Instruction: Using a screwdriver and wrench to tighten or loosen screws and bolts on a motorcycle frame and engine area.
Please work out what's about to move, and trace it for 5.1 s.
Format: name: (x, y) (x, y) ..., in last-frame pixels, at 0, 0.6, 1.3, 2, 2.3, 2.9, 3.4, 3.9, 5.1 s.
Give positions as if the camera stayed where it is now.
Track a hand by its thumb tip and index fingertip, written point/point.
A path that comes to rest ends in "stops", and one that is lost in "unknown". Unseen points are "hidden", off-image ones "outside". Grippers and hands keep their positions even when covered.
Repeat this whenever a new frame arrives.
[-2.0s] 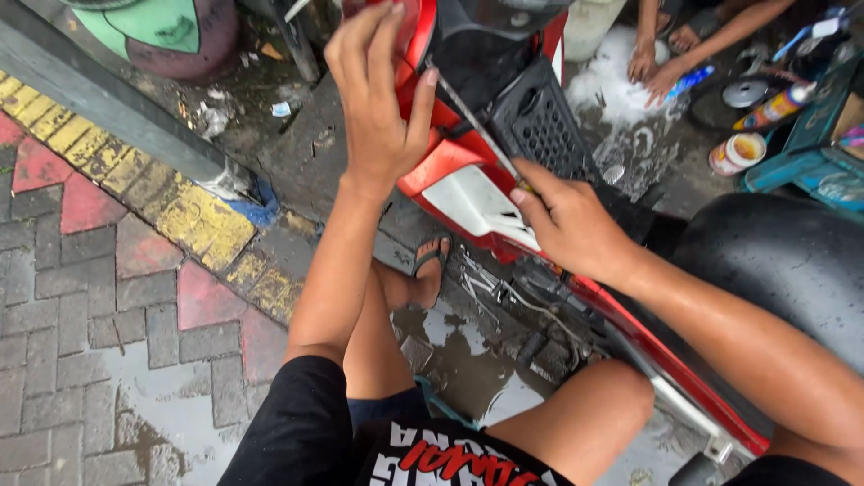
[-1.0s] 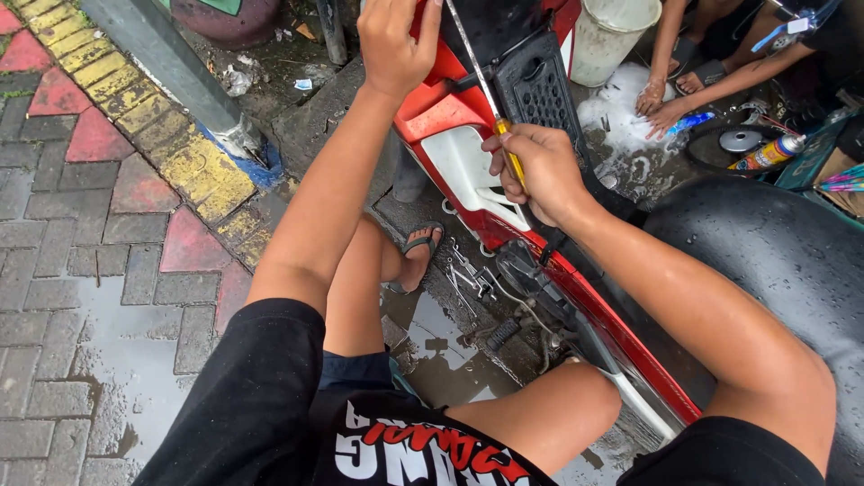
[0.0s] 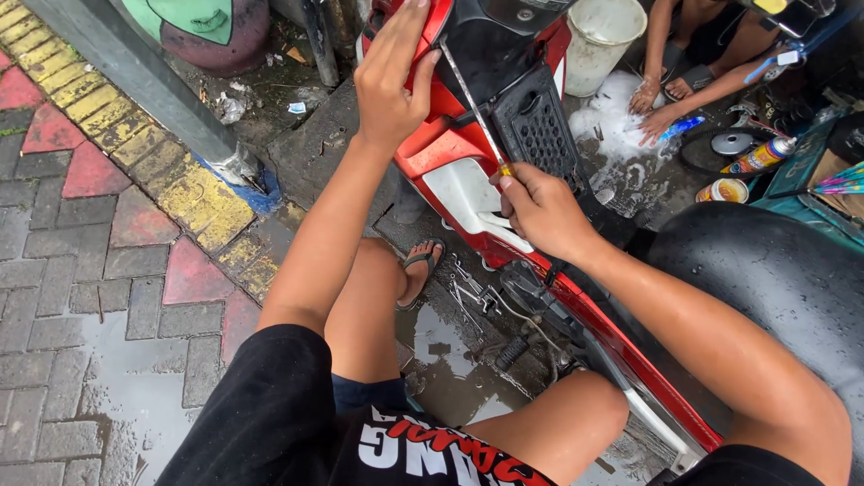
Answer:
long screwdriver with yellow handle: (490, 140) (496, 130) (495, 129) (493, 130) (492, 132) (490, 138) (499, 133) (508, 127) (505, 113)
right hand: (507, 178)/(495, 192) (516, 170)/(505, 176) (517, 170)/(507, 177) (514, 171)/(505, 176) (512, 172)/(517, 189) (510, 175)/(498, 179) (518, 176)/(527, 179) (526, 166)/(548, 158) (554, 150)/(519, 113)

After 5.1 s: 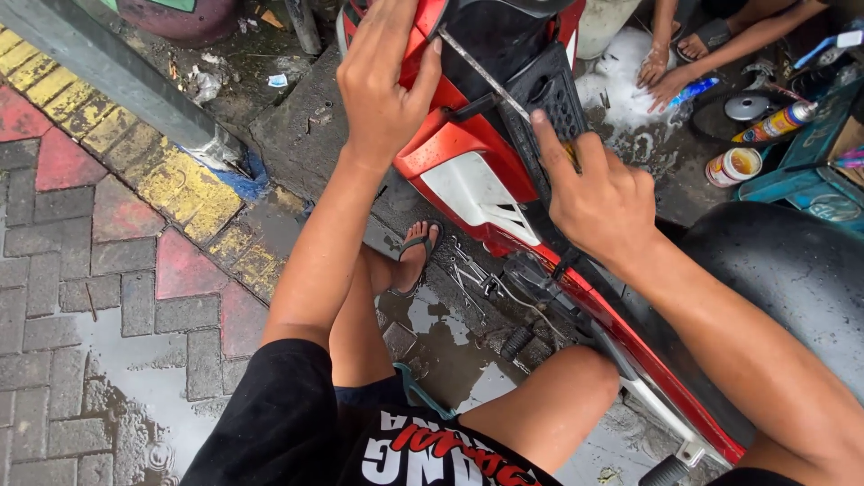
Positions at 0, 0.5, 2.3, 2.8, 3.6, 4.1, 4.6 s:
long screwdriver with yellow handle: (522, 115) (512, 144) (512, 116) (514, 120) stops
right hand: (579, 157)/(539, 115) (540, 188)/(503, 167) (542, 173)/(550, 156) (535, 177)/(550, 165) (534, 184)/(552, 165) (535, 178)/(548, 164) (537, 176)/(547, 163)

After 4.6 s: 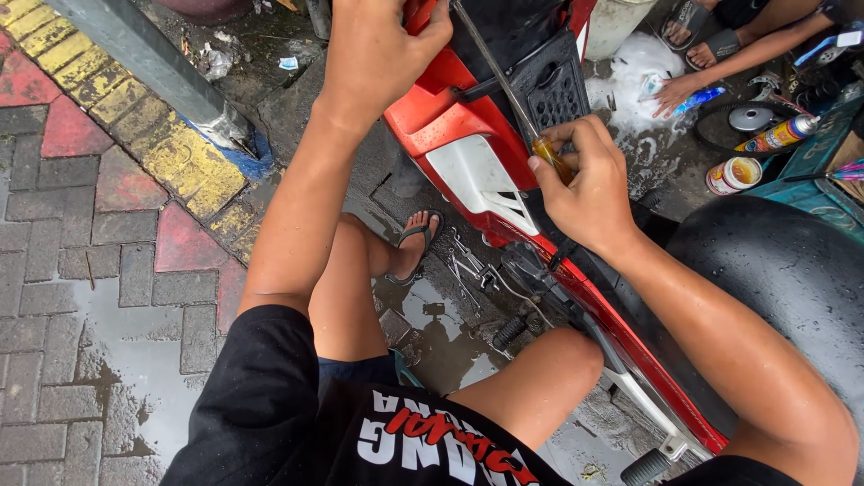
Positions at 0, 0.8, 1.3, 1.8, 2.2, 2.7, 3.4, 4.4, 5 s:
left hand: (432, 2)/(427, 1) (457, 65)/(443, 20) (463, 67)/(451, 18) (462, 66)/(449, 14) (454, 66)/(446, 17) (448, 67)/(447, 19) (465, 76)/(442, 16) (453, 64)/(442, 20) (452, 69)/(442, 19)
right hand: (539, 158)/(549, 145) (538, 160)/(545, 140) (537, 164)/(541, 139) (539, 164)/(553, 153) (533, 166)/(547, 155) (533, 164)/(552, 157) (527, 165)/(543, 143) (525, 170)/(547, 150) (526, 171)/(526, 153)

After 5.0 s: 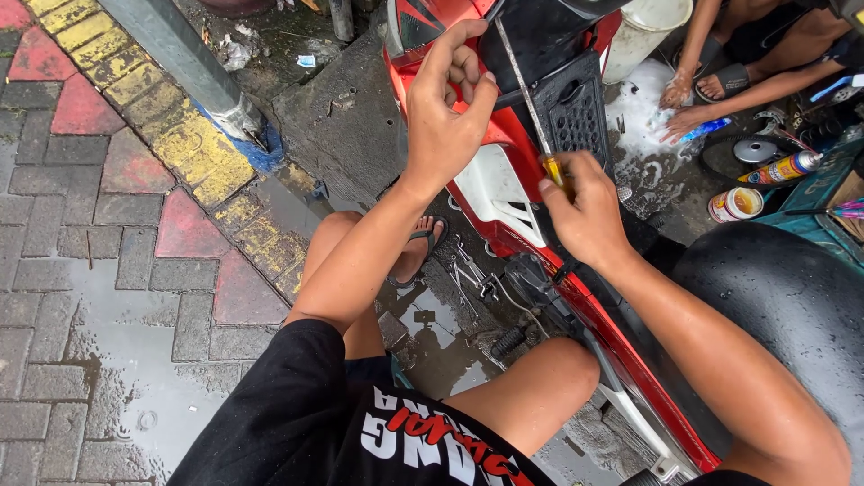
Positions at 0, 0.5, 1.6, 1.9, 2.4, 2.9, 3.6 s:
long screwdriver with yellow handle: (536, 121) (533, 124) (539, 123) (536, 122) (551, 115) (573, 105) (591, 123)
left hand: (488, 77)/(484, 29) (487, 77)/(486, 28) (483, 71)/(485, 31) (484, 89)/(482, 33) (490, 41)/(501, 31) (515, 68)/(527, 54) (544, 146)/(554, 140)
right hand: (546, 182)/(547, 165) (549, 182)/(541, 182) (555, 178)/(558, 155) (546, 182)/(551, 160) (568, 178)/(580, 161) (571, 162)/(590, 150) (570, 152)/(580, 154)

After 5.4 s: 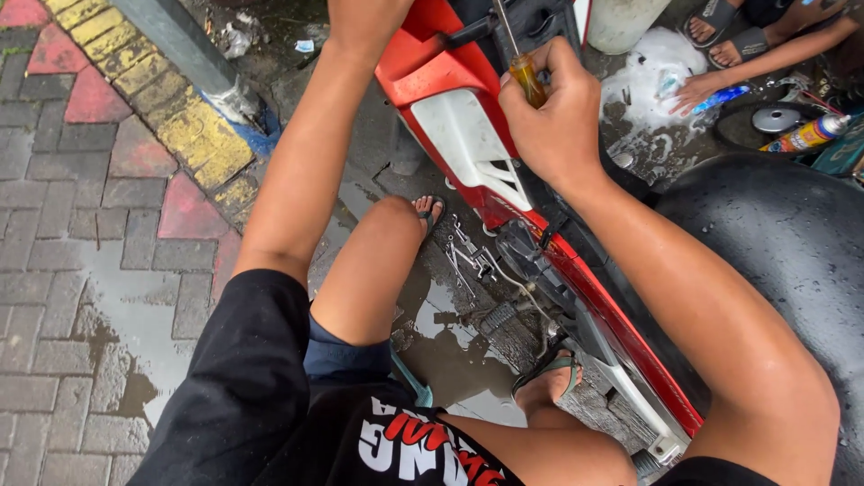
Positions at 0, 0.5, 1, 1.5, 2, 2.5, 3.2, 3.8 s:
long screwdriver with yellow handle: (512, 40) (514, 25) (573, 3) (548, 13) (515, 29) (502, 52) (505, 40) (510, 48)
right hand: (510, 77)/(534, 87) (511, 65)/(530, 72) (549, 28)/(568, 38) (514, 44)/(539, 41) (504, 48)/(517, 46) (514, 73)/(517, 54) (527, 69)/(539, 52) (523, 75)/(537, 63)

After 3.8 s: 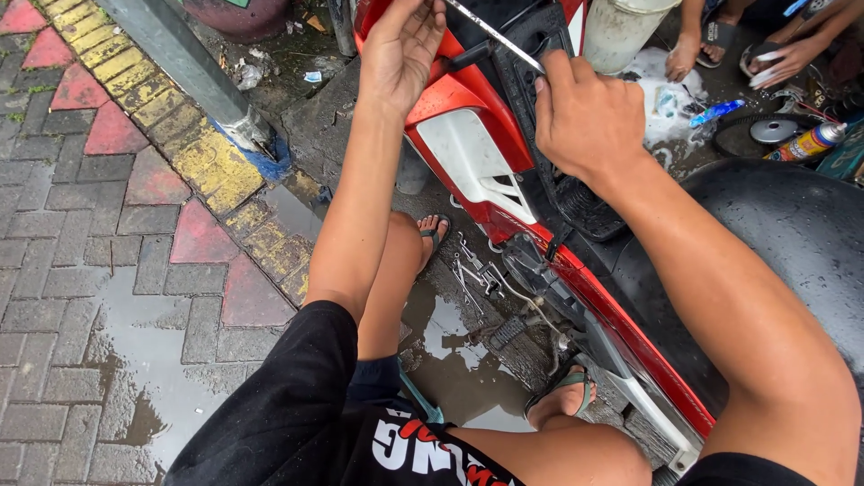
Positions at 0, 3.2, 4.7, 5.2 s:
long screwdriver with yellow handle: (529, 59) (507, 54) (536, 60) (549, 61)
right hand: (543, 83)/(555, 72) (521, 99)/(539, 66) (545, 84)/(556, 75) (554, 80)/(558, 78)

